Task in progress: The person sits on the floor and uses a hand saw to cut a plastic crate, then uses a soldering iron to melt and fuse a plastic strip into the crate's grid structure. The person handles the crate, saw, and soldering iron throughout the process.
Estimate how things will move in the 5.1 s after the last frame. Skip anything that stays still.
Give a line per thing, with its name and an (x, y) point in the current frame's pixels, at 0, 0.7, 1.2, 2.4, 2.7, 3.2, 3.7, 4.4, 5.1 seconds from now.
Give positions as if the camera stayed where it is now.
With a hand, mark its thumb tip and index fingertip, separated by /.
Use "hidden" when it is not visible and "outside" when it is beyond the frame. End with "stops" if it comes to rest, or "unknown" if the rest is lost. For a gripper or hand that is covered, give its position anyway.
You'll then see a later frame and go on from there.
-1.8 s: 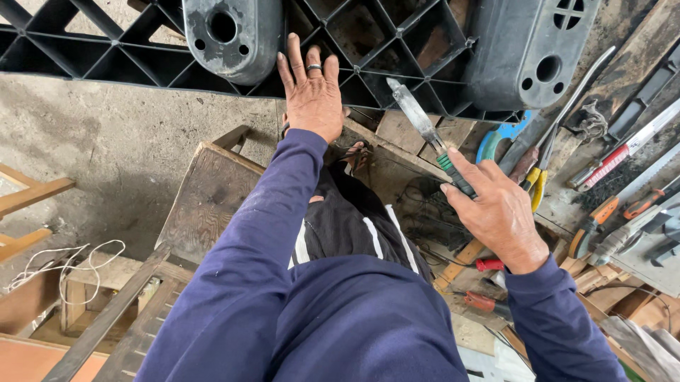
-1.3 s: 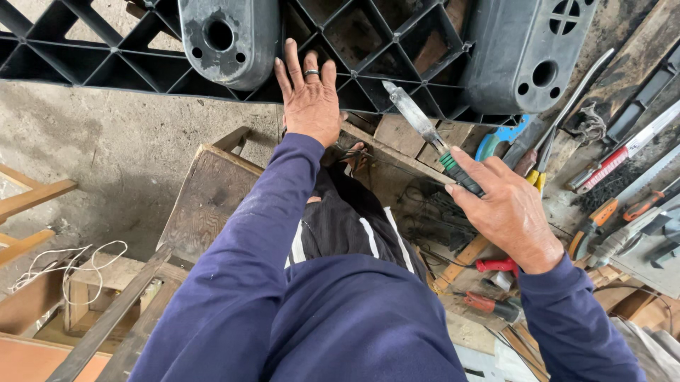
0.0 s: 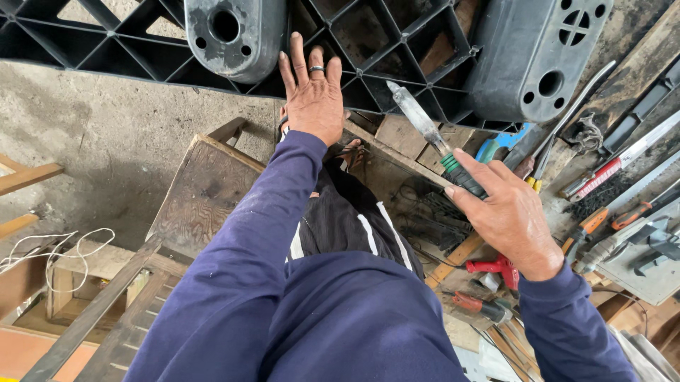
soldering iron with green taped handle: (443, 151) (435, 155) (441, 165) (412, 170) (431, 176) (439, 153) (436, 154) (399, 166) (366, 112)
left hand: (339, 104)/(333, 61) (326, 97)/(333, 62) (331, 98)/(333, 61) (342, 110)/(329, 60) (340, 110)/(328, 64) (335, 101)/(331, 61) (340, 107)/(330, 61) (340, 112)/(346, 58) (330, 117)/(364, 60)
right hand: (453, 193)/(460, 151) (438, 195)/(449, 156) (442, 208)/(457, 168) (428, 198)/(415, 171) (435, 210)/(446, 171) (448, 192)/(452, 148) (442, 199)/(445, 155) (409, 178)/(385, 170) (369, 115)/(350, 101)

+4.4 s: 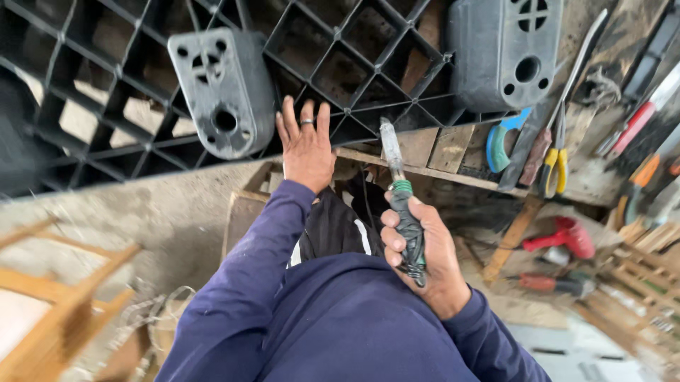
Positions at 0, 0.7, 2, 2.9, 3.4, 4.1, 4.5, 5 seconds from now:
soldering iron with green taped handle: (402, 191) (352, 158) (374, 163) (392, 172) (446, 187) (469, 176) (491, 157) (493, 150)
left hand: (335, 149)/(322, 103) (328, 156)/(338, 99) (340, 157)/(345, 96) (339, 159)/(344, 98) (345, 157)/(353, 100) (369, 158)/(365, 107) (384, 156)/(374, 112) (385, 154)/(376, 113)
right hand: (415, 199)/(390, 198) (355, 161)/(334, 154) (375, 165)/(355, 163) (397, 177)/(377, 175) (453, 204)/(453, 184) (480, 188)/(476, 161) (508, 168)/(499, 139) (514, 159)/(504, 135)

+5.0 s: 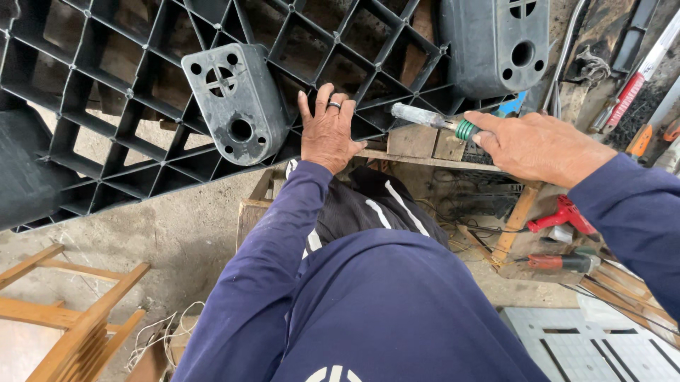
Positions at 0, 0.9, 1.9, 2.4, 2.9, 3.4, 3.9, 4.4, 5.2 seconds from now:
soldering iron with green taped handle: (464, 129) (452, 141) (395, 157) (400, 156) (380, 186) (350, 203) (298, 182) (282, 179) (357, 205)
black plastic grid crate: (207, 69) (192, 66) (158, 87) (157, 81) (138, 38) (138, 38) (138, 38) (138, 38) (158, 21)
left hand: (366, 146)/(351, 106) (356, 147)/(342, 107) (317, 162)/(305, 122) (317, 159)/(304, 122) (318, 161)/(306, 116) (309, 161)/(303, 112) (299, 163)/(301, 109) (295, 162)/(298, 108) (293, 161)/(293, 108)
right hand: (483, 136)/(474, 113) (462, 155)/(458, 130) (413, 170)/(406, 148) (410, 173)/(406, 141) (389, 204)/(394, 175) (346, 220)/(342, 227) (279, 185)/(276, 189) (268, 183)/(264, 188) (334, 236)/(333, 226)

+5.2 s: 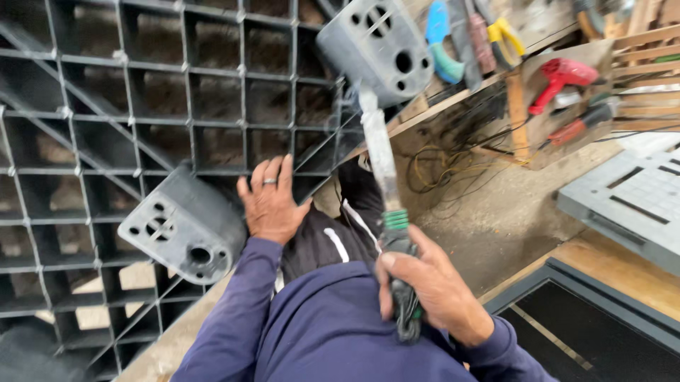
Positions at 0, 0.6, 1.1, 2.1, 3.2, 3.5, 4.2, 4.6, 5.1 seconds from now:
soldering iron with green taped handle: (394, 214) (536, 100) (589, 28) (570, 34) outside (586, 1) outside outside outside
black plastic grid crate: (143, 154) (160, 140) stops
flat dark gray plastic strip: (464, 45) (464, 45) (468, 40) (474, 28) outside outside outside (521, 4) (527, 17)
crumpled gray rag: outside outside outside outside outside outside (502, 33) stops
left hand: (311, 200)/(287, 156) (435, 177)/(425, 159) (472, 75)/(454, 84) (497, 54)/(477, 56) outside outside (540, 18)/(510, 32) (535, 33)/(510, 49) (541, 45)/(513, 56)
right hand: (389, 255)/(383, 244) (509, 140)/(516, 123) (559, 67)/(563, 55) (566, 66)/(572, 45) (575, 38)/(579, 21) (561, 46)/(570, 24) (550, 31)/outside (546, 12)/outside (536, 4)/outside

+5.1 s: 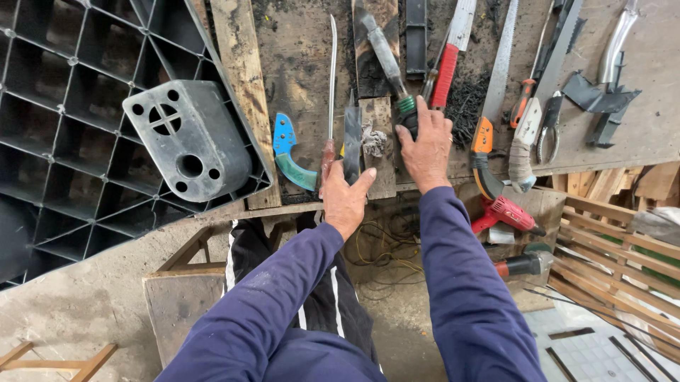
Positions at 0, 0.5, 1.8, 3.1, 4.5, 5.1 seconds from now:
soldering iron with green taped handle: (401, 93) (395, 96) (305, 161) hidden hidden hidden
black plastic grid crate: (106, 117) (106, 117) (106, 117) (138, 206) (157, 257) (157, 257)
flat dark gray plastic strip: (353, 145) (355, 160) (201, 247) (220, 264) (207, 288) (208, 283)
left hand: (373, 172)/(356, 172) (371, 187)/(352, 179) (179, 265)/(217, 257) (163, 270)/(149, 260) (184, 296)/(198, 285) (184, 292)/(191, 281)
right hand: (401, 128)/(422, 98) (405, 130)/(413, 102) (225, 230)/(229, 223) (245, 252)/(242, 246) (235, 279)/(231, 271) (236, 276)/(233, 260)

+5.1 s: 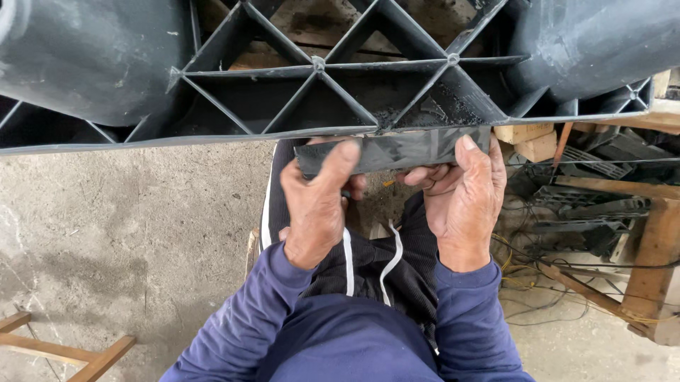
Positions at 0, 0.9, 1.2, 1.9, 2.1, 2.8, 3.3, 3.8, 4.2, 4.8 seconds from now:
flat dark gray plastic strip: (393, 152) (401, 150) (402, 150) (396, 149) (399, 149) (436, 171) (502, 154) (531, 133) (482, 150) (484, 146)
small hand saw with blue handle: outside outside outside outside outside outside outside (597, 148) (511, 214) (473, 210)
left hand: (350, 150)/(350, 146) (367, 150)/(325, 148) (374, 149)/(318, 144) (370, 144)/(309, 140) (372, 144)/(310, 140) (396, 168)/(374, 140) (466, 142)/(459, 148) (485, 122)/(471, 129) (468, 142)/(454, 145) (459, 136)/(447, 143)
right hand: (469, 144)/(463, 113) (475, 138)/(467, 116) (476, 139)/(467, 121) (468, 137)/(458, 119) (470, 140)/(462, 120) (506, 165)/(492, 146) outside outside (516, 247)/(542, 223) (477, 237)/(494, 213)

